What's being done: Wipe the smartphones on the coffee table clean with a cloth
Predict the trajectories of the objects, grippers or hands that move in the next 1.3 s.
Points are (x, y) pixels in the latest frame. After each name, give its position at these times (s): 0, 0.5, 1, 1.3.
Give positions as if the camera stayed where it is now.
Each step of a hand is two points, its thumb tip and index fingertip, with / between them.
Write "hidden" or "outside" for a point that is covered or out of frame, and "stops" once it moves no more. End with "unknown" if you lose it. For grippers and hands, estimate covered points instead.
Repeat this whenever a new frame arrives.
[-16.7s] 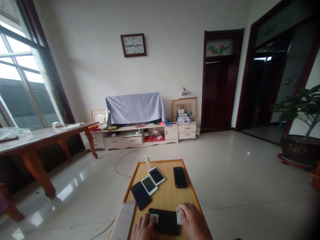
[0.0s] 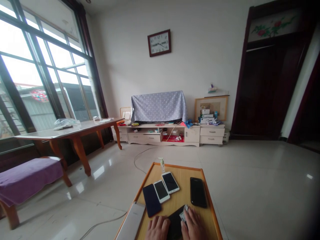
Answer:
black smartphone: (175, 221) (169, 234) (165, 233) (163, 233)
small white cleaning cloth: (183, 214) (179, 222) (176, 222) (176, 222)
right hand: (183, 224)/(183, 212) (180, 231)/(180, 216) (178, 231)/(177, 216) (175, 231)/(177, 216)

